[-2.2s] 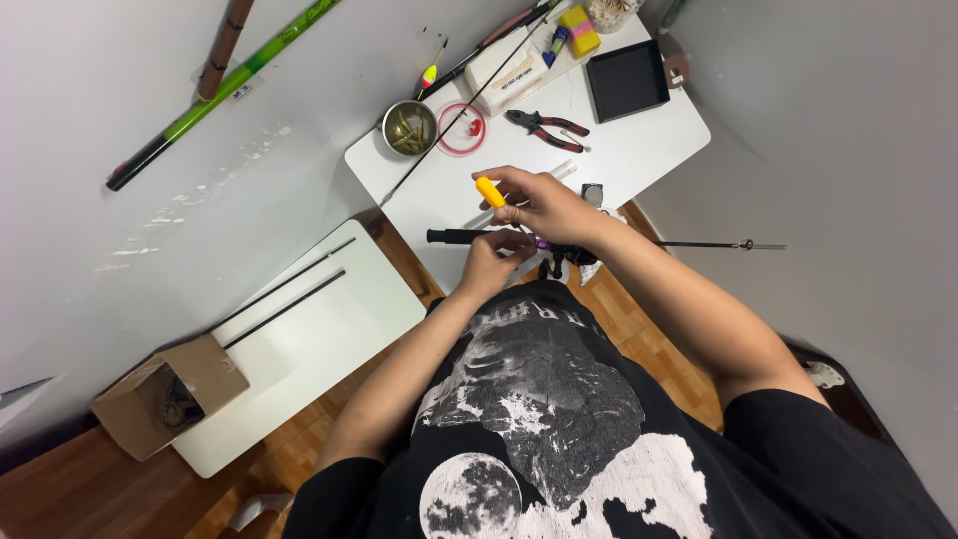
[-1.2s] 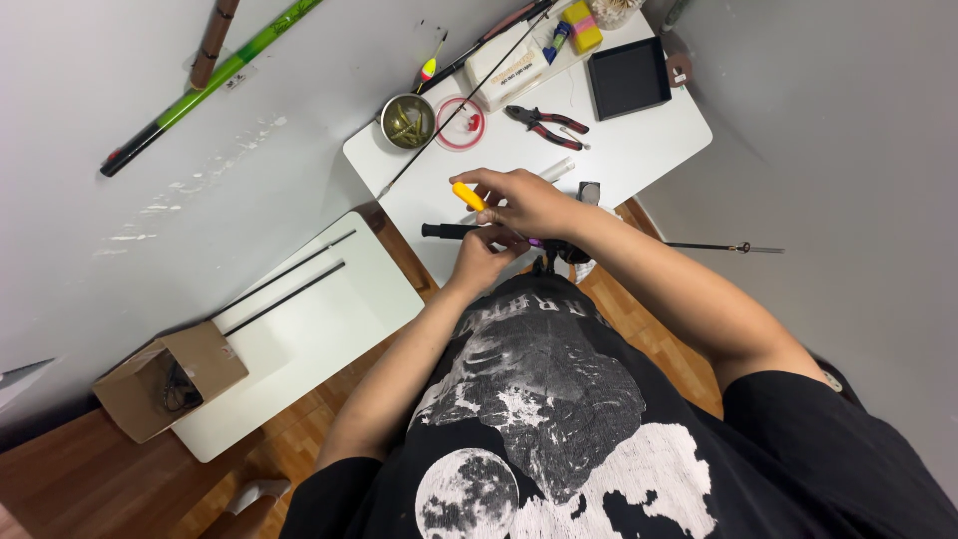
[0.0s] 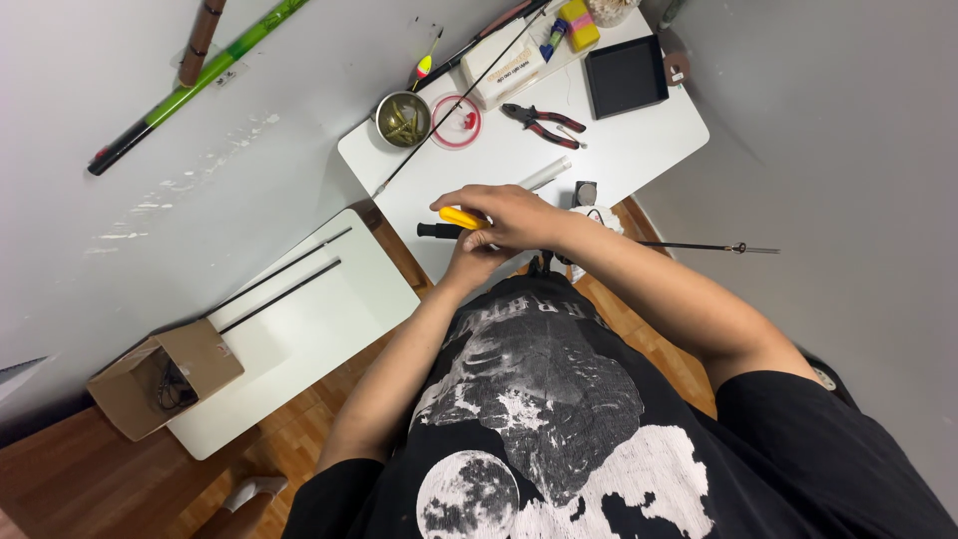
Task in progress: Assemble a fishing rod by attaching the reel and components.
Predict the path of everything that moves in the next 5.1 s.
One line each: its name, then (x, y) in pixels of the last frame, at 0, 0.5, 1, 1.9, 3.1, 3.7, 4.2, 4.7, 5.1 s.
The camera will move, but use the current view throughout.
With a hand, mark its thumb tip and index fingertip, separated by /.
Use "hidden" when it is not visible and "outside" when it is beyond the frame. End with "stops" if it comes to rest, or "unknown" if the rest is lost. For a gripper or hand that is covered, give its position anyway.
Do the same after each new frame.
yellow-handled screwdriver: (473, 223) (463, 220) (470, 227) (465, 230) (455, 235) (454, 234) (462, 236) (467, 237) (455, 238)
right hand: (464, 253)/(434, 205) (472, 231)/(436, 204) (472, 242)/(441, 209) (469, 246)/(440, 215) (463, 247)/(436, 223) (462, 251)/(437, 223) (468, 254)/(441, 223) stops

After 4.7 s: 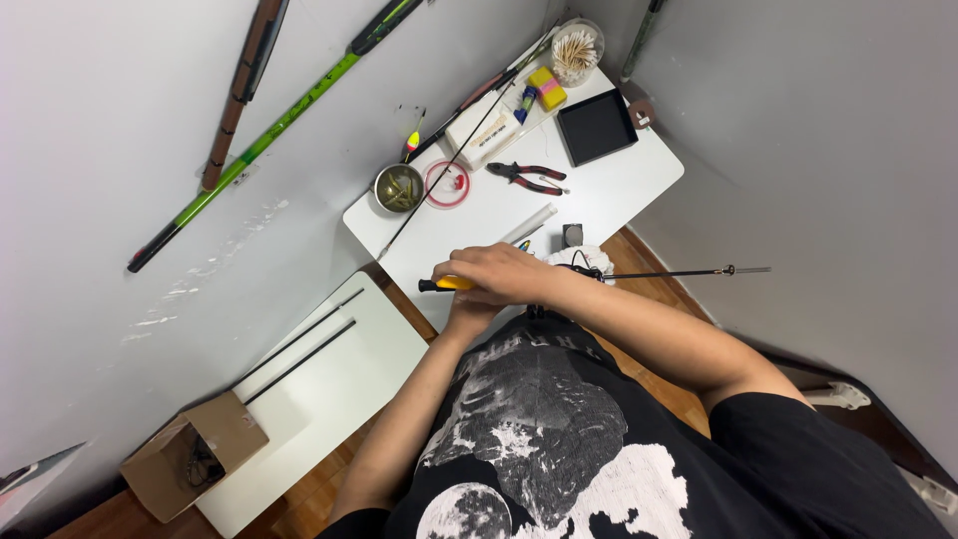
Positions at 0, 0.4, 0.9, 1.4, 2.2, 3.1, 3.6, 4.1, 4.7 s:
yellow-handled screwdriver: (460, 284) (448, 287) (466, 245) (493, 210) (451, 260) (464, 274) stops
left hand: (511, 296)/(503, 267) (504, 291)/(501, 267) (510, 288)/(507, 284) (485, 263)/(487, 254) (436, 257)/(434, 245) (451, 273)/(448, 264) stops
right hand: (462, 301)/(437, 274) (467, 304)/(434, 275) (468, 258)/(452, 226) (487, 226)/(485, 172) (532, 288)/(530, 259) (526, 289)/(526, 270) stops

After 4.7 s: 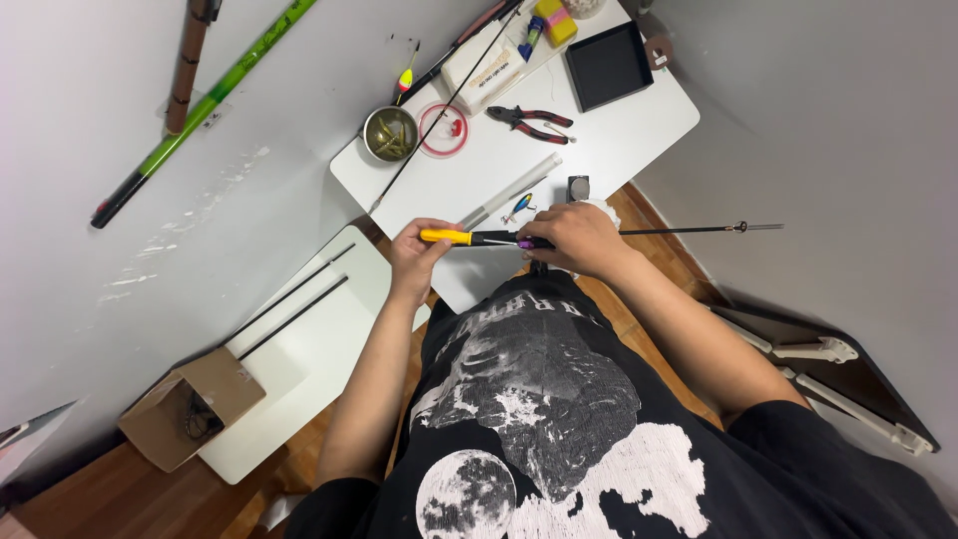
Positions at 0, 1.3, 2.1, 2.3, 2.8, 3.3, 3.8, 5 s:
left hand: (451, 239)/(446, 226) (450, 246)/(453, 227) (458, 236)/(457, 225) (462, 243)/(462, 229) (461, 250)/(466, 236) (461, 251)/(468, 239) (461, 249)/(465, 237) (467, 240)/(468, 224)

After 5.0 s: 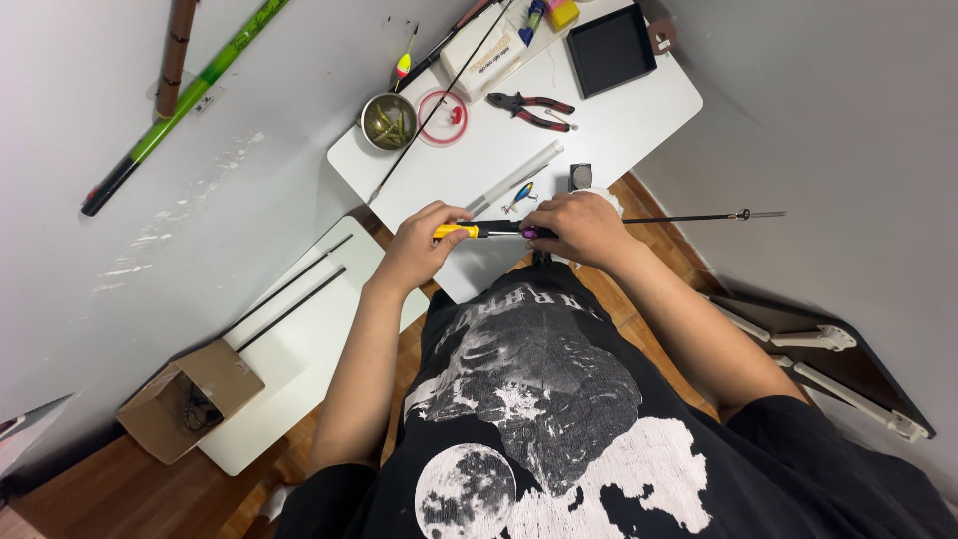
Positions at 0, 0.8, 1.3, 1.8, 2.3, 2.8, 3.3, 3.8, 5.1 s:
left hand: (469, 233)/(470, 217) (469, 248)/(471, 232) (470, 232)/(469, 227) (471, 245)/(474, 231) (474, 245)/(476, 232) (469, 236)/(465, 236) (470, 242)/(472, 234) (470, 240)/(468, 238) (472, 248)/(477, 234)

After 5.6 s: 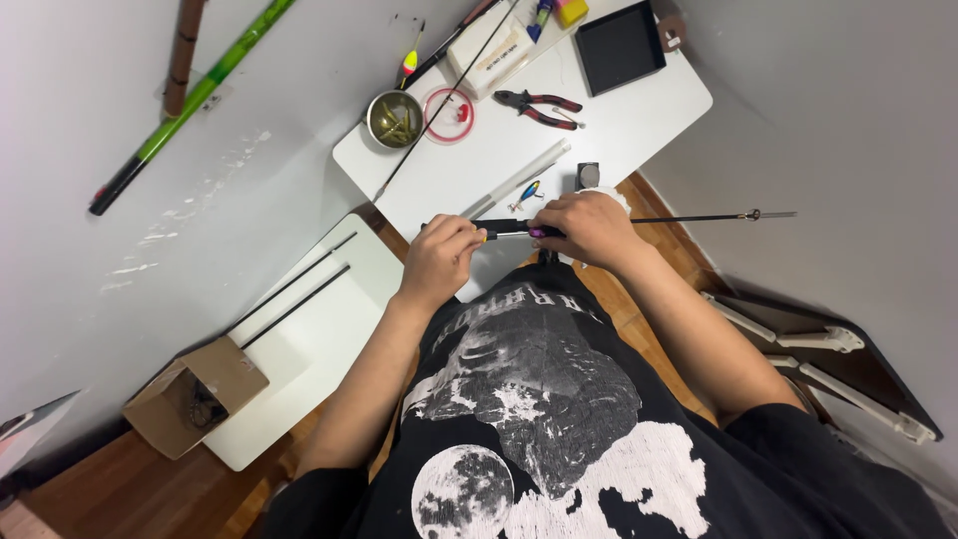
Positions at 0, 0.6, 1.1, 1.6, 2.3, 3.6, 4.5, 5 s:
yellow-handled screwdriver: (484, 237) (459, 229) (510, 227) (502, 218) (466, 242) stops
left hand: (478, 242)/(482, 237) (461, 234)/(458, 225) (514, 236)/(512, 216) (474, 220)/(469, 196) (466, 245)/(462, 239) stops
right hand: (540, 244)/(540, 228) (541, 249)/(534, 214) (562, 205)/(555, 202) (558, 226)/(557, 217) (552, 237)/(554, 217) (552, 246)/(553, 228) stops

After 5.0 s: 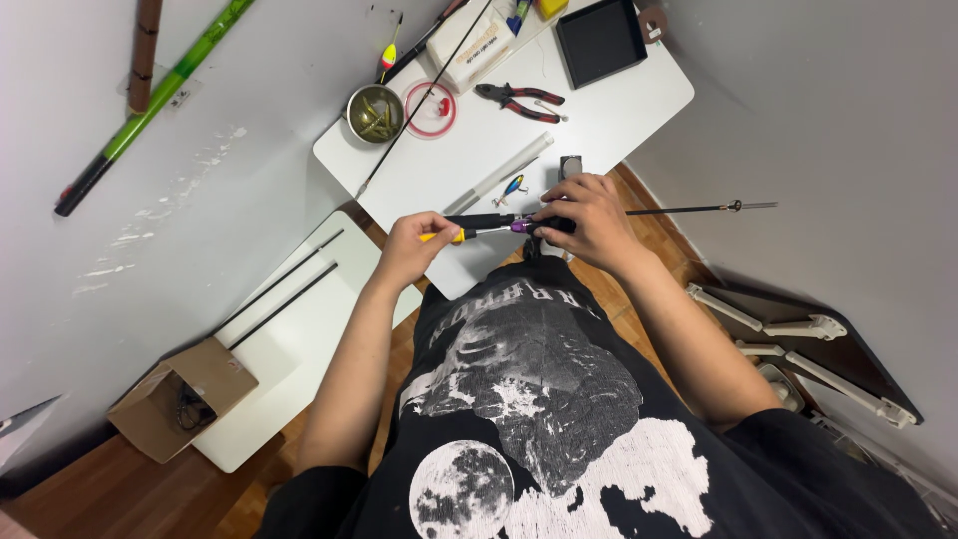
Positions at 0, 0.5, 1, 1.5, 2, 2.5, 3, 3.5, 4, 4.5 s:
yellow-handled screwdriver: (460, 235) (461, 229) (460, 228) (463, 228) (463, 226) (464, 227) (459, 229) (435, 192) (452, 154) (460, 145)
left hand: (457, 231)/(456, 233) (458, 211)/(450, 230) (463, 226)/(449, 233) (468, 232)/(452, 227) (469, 235)/(452, 225) (468, 238)/(457, 223) (464, 240)/(451, 224) (440, 194)/(428, 192) (454, 162)/(441, 159) (456, 158)/(441, 142)
right hand: (539, 237)/(539, 219) (539, 237)/(539, 220) (540, 237)/(541, 219) (541, 234)/(543, 218) (542, 236)/(544, 219) (542, 237)/(544, 220) (541, 237)/(544, 220) (543, 244)/(547, 203) (614, 238)/(634, 195) (627, 252)/(649, 213)

